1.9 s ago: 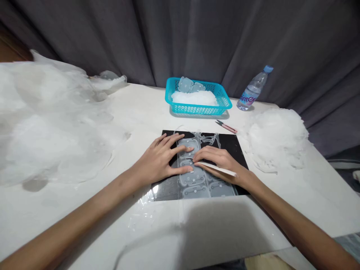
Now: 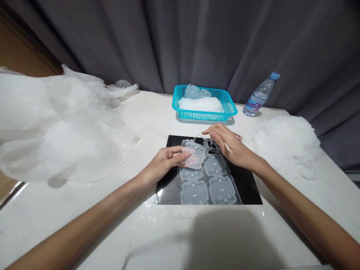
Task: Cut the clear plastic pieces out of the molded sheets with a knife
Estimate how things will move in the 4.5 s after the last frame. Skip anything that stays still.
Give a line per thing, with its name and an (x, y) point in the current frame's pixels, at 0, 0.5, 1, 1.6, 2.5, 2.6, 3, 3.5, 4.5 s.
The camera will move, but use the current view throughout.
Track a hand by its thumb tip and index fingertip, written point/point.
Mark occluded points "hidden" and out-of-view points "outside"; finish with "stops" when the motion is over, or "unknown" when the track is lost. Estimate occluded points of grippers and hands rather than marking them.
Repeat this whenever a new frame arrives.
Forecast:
white flat-handled knife: (224, 138) (200, 151) (210, 140) (207, 146) (220, 148) (221, 148) (221, 146) (233, 115) (246, 172)
clear plastic piece: (193, 155) (194, 164) (192, 163) (196, 163) (194, 163) (194, 163) (195, 163) (206, 125) hidden
left hand: (193, 153)/(196, 155) (193, 158)/(193, 162) (190, 159)/(187, 162) (196, 165)/(195, 170) (191, 150)/(187, 163) (191, 150)/(187, 163) (193, 148)/(191, 159) (202, 173)/(203, 156) (213, 180)/(216, 154)
right hand: (210, 135)/(201, 138) (184, 153)/(191, 154) (195, 138)/(197, 144) (198, 150)/(200, 154) (203, 154)/(198, 149) (203, 155)/(199, 150) (202, 152)/(199, 148) (215, 116)/(216, 117) (223, 168)/(220, 169)

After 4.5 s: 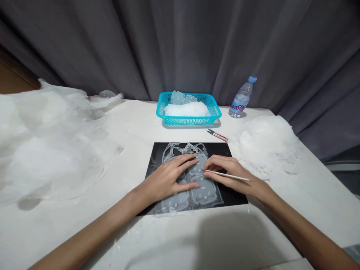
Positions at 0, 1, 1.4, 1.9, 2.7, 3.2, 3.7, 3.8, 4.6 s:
white flat-handled knife: (228, 175) (224, 194) (226, 194) (226, 197) (230, 193) (228, 193) (230, 189) stops
left hand: (199, 186)/(201, 160) (199, 188)/(201, 167) stops
right hand: (206, 174)/(204, 175) (204, 181)/(202, 184) (204, 181)/(202, 183) (207, 181)/(204, 183) (207, 181)/(205, 183) (206, 180)/(202, 182) (208, 182)/(204, 182) stops

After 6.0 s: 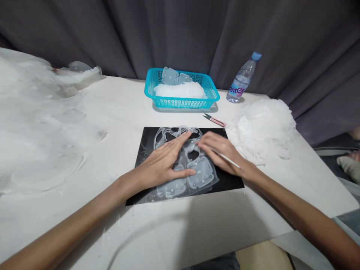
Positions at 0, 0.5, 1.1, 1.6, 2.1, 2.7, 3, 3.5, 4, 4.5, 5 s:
white flat-handled knife: (224, 157) (231, 161) (215, 172) (218, 173) (209, 165) (220, 165) (209, 166) (208, 150) (197, 142) (200, 136) (201, 145)
clear plastic piece: (192, 147) (187, 145) (182, 155) (184, 154) (185, 154) (186, 154) (188, 162) (185, 167) (186, 170) (184, 164) (184, 165)
left hand: (195, 173)/(191, 133) (177, 137)/(183, 157) (187, 146)/(182, 154) (194, 152)/(185, 154) (198, 154)/(192, 155) (195, 154)/(192, 152) (200, 156)/(196, 159) (193, 158)/(186, 158) (190, 159)/(186, 164) (185, 159)/(178, 166) (188, 156)/(185, 156)
right hand: (202, 144)/(197, 148) (201, 156)/(193, 154) (197, 158)/(196, 162) (196, 163)/(197, 164) (204, 155)/(205, 157) (201, 157)/(202, 160) (204, 154)/(206, 157) (192, 143)/(190, 147) (183, 151)/(188, 155) (189, 140)/(191, 147) (188, 152)/(190, 152)

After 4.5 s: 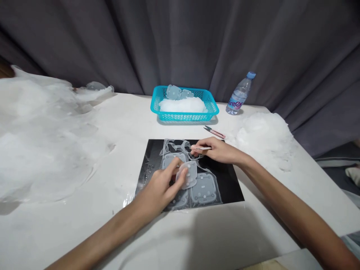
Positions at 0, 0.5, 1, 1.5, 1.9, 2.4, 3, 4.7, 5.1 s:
white flat-handled knife: (202, 148) (202, 157) (193, 153) (214, 170) (216, 174) (213, 170) (213, 175) hidden (205, 172)
clear plastic piece: (187, 175) (187, 176) (193, 184) (187, 171) (186, 171) (183, 170) (182, 169) hidden (179, 168)
left hand: (187, 170)/(181, 177) (190, 168)/(188, 167) (196, 187)/(203, 188) (185, 170)/(187, 170) (183, 170)/(184, 169) (178, 165)/(182, 168) (175, 164)/(178, 166) unknown
right hand: (191, 152)/(193, 158) (191, 164)/(193, 164) (199, 148)/(196, 152) (192, 169)/(192, 168) (193, 170)/(186, 167) (191, 164)/(190, 163) (191, 162)/(193, 162) (181, 160)/(178, 155) (191, 159)/(192, 159)

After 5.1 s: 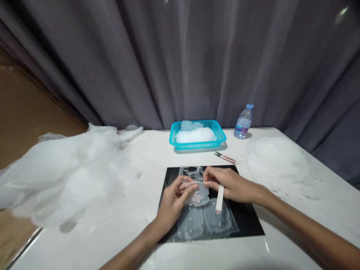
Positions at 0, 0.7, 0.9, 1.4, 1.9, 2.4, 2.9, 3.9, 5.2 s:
white flat-handled knife: (220, 198) (223, 198) (224, 196) (221, 178) (217, 179) (221, 175) (227, 169) (220, 157) (220, 210)
clear molded plastic sheet: (201, 208) (201, 208) (201, 208) (201, 208) (201, 208) (201, 208) (201, 208) (201, 205) (207, 202)
clear plastic piece: (196, 194) (199, 190) (198, 192) (195, 184) (198, 183) (200, 184) (199, 185) (200, 164) hidden
left hand: (196, 187)/(193, 185) (195, 187)/(196, 185) (194, 188)/(195, 186) (196, 185)/(194, 180) (202, 196)/(197, 184) (205, 202)/(193, 173) (204, 201)/(191, 172) (204, 204)/(194, 173) (198, 217)/(200, 198)
right hand: (206, 185)/(207, 185) (206, 186)/(201, 182) (205, 192)/(202, 187) (202, 177)/(201, 178) (202, 176)/(201, 175) (202, 176)/(204, 176) (206, 165)/(202, 177) (201, 154)/(204, 154) (201, 206)/(198, 208)

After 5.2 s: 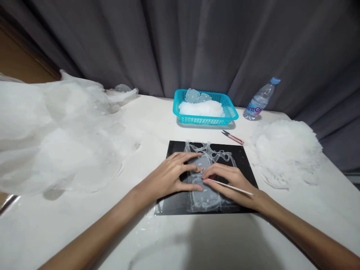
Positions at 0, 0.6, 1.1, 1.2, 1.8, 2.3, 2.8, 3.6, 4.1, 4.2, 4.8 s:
white flat-handled knife: (229, 187) (227, 192) (235, 189) (236, 189) (234, 193) (233, 188) (238, 184) (237, 182) (239, 182) (239, 184) (226, 189)
left hand: (202, 191)/(203, 173) (204, 192)/(202, 168) (204, 193)/(201, 167) (204, 193)/(201, 168) (203, 192)/(200, 166) (204, 193)/(202, 165) (204, 191)/(203, 165) (203, 190)/(204, 164) (204, 190)/(204, 164) (203, 190)/(204, 164) (205, 186)/(200, 162)
right hand: (208, 181)/(204, 182) (208, 185)/(202, 186) (213, 184)/(208, 184) (214, 184)/(209, 184) (212, 184)/(206, 185) (211, 185)/(205, 185) (218, 182)/(213, 182) (217, 181)/(212, 181) (217, 180)/(212, 181) (217, 181)/(212, 181) (206, 179)/(200, 170)

